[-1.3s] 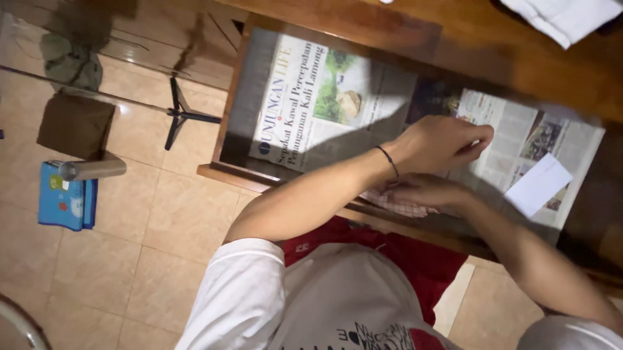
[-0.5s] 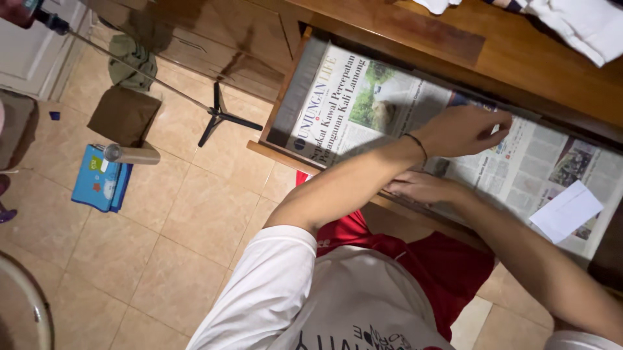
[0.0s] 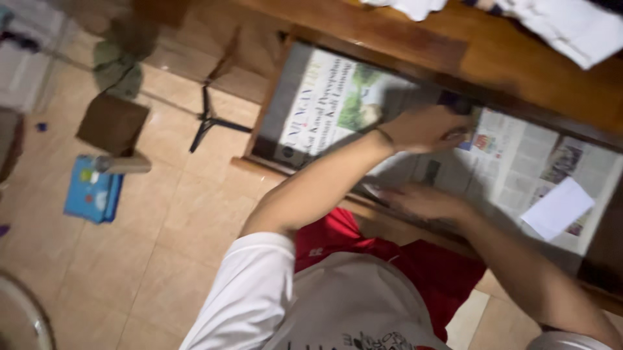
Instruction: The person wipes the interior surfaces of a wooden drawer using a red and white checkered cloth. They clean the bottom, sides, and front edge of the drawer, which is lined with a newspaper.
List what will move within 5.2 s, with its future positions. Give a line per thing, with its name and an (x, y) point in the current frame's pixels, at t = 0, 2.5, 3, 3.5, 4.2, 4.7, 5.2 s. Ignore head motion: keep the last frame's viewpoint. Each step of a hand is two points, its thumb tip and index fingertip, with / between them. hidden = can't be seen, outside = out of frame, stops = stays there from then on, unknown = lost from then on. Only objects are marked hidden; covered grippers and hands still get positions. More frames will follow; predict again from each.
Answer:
red and white checkered cloth: (384, 195) hidden (440, 208) (435, 206) (472, 229) (521, 169) (516, 125)
left hand: (466, 140)/(469, 130) (437, 229)/(421, 227) (446, 239)/(441, 218) (462, 241)/(428, 223) (455, 252)/(478, 231) (488, 162)/(521, 140) (492, 110)/(488, 77)

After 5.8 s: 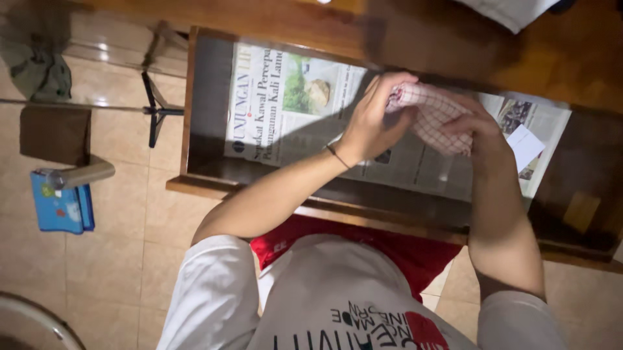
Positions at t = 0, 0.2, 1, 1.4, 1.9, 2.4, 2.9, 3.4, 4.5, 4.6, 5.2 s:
red and white checkered cloth: (433, 116) (428, 124) (362, 174) (382, 166) (386, 162) (386, 161) (386, 155) (385, 154) (348, 196) (358, 198) (348, 198)
left hand: (411, 111)/(411, 80) (402, 111)/(402, 79) (418, 141)/(433, 122) (428, 134)/(443, 119) (435, 142)/(446, 130) (433, 140)/(446, 129) (428, 129)/(438, 121) (431, 127)/(440, 115) (361, 48)/(362, 36) (361, 49)/(362, 36) (359, 42)/(361, 33)
right hand: (455, 133)/(421, 96) (444, 133)/(419, 99) (370, 182)/(365, 168) (383, 173)/(379, 157) (394, 154)/(392, 143) (390, 155)/(388, 147) (378, 161)/(371, 138) (383, 162)/(370, 146) (371, 210)/(353, 205) (377, 211)/(360, 208) (371, 211)/(350, 207)

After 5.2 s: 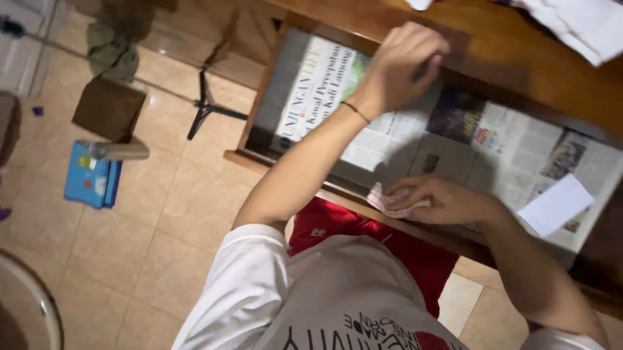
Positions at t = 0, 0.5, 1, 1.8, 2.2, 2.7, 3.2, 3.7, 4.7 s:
red and white checkered cloth: (388, 202) (418, 210) (405, 192) (464, 128) (459, 126) (464, 133) (468, 131) (470, 137) (471, 126)
left hand: (437, 57)/(443, 49) (443, 57)/(451, 49) (432, 56)/(433, 50) (460, 116)/(469, 88) (459, 118)/(463, 97) (458, 116)/(466, 103) (466, 128)/(469, 109) (462, 125)/(468, 110) (459, 103)/(467, 84)
right hand: (409, 217)/(388, 211) (446, 226)/(420, 216) (420, 206)/(402, 193) (477, 138)/(457, 123) (454, 143)/(453, 124) (462, 135)/(456, 122) (469, 137)/(472, 107) (452, 145)/(476, 100) (495, 140)/(470, 97)

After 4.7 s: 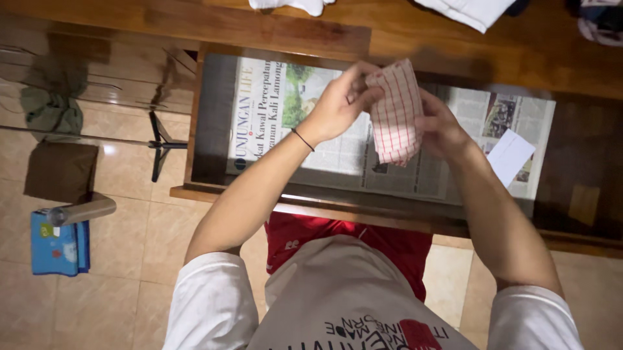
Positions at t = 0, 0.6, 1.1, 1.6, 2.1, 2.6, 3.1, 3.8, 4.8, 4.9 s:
red and white checkered cloth: (395, 112) (407, 105) (360, 193) (370, 192) (350, 196) (362, 84) (350, 123) (376, 140) (357, 151) (336, 188)
left hand: (379, 94)/(381, 75) (381, 102)/(381, 79) (369, 80)/(369, 66) (360, 73)/(363, 57) (355, 72)/(359, 61) (318, 35)/(319, 29) (353, 75)/(345, 53) (388, 124)/(383, 105) (358, 67)/(349, 67) (344, 55)/(339, 58)
right hand: (415, 121)/(391, 84) (423, 128)/(407, 81) (380, 189)/(368, 184) (400, 202)/(373, 198) (375, 201)/(355, 196) (377, 116)/(352, 95) (372, 133)/(350, 116) (383, 153)/(374, 136) (381, 167)/(342, 152) (369, 197)/(336, 187)

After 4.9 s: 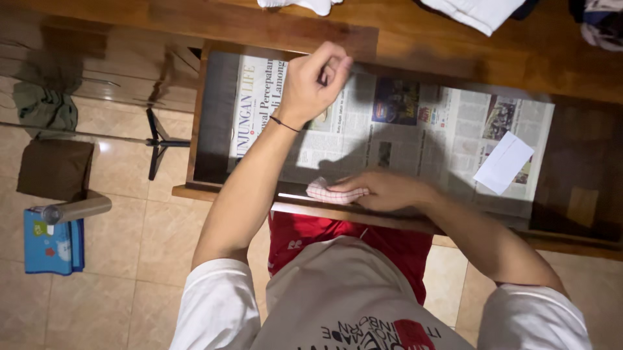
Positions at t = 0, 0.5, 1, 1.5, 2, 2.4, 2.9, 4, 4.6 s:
red and white checkered cloth: (333, 192) (355, 171) (370, 129) (404, 118) (411, 139) (409, 126) (401, 141) (376, 140) (391, 139)
left hand: (347, 61)/(342, 63) (340, 58)/(339, 56) (357, 66)/(361, 55) (384, 119)/(382, 82) (392, 129)/(390, 105) (391, 115)/(398, 89) (381, 126)/(394, 108) (356, 111)/(373, 103) (402, 133)/(421, 103)
right hand: (366, 203)/(333, 191) (383, 182)/(348, 158) (385, 152)/(378, 132) (436, 137)/(403, 111) (430, 155)/(380, 118) (436, 146)/(394, 103) (418, 158)/(393, 95) (418, 118)/(430, 67) (513, 92)/(448, 59)

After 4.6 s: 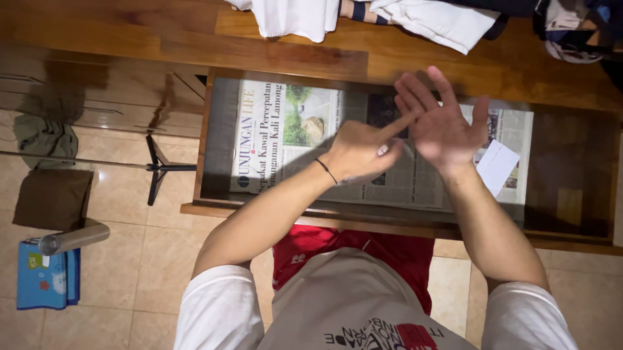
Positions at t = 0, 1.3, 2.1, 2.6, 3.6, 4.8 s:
red and white checkered cloth: (386, 150) (385, 55) (375, 49) stops
left hand: (396, 143)/(411, 114) (364, 56)/(344, 28) (426, 133)/(448, 113) (424, 129)/(421, 117) (421, 131)/(423, 123) (344, 66)/(349, 74)
right hand: (492, 99)/(431, 75) (554, 90)/(485, 52) (553, 107)/(474, 49) (505, 132)/(447, 70) (467, 139)/(432, 77) (382, 93)/(365, 46)

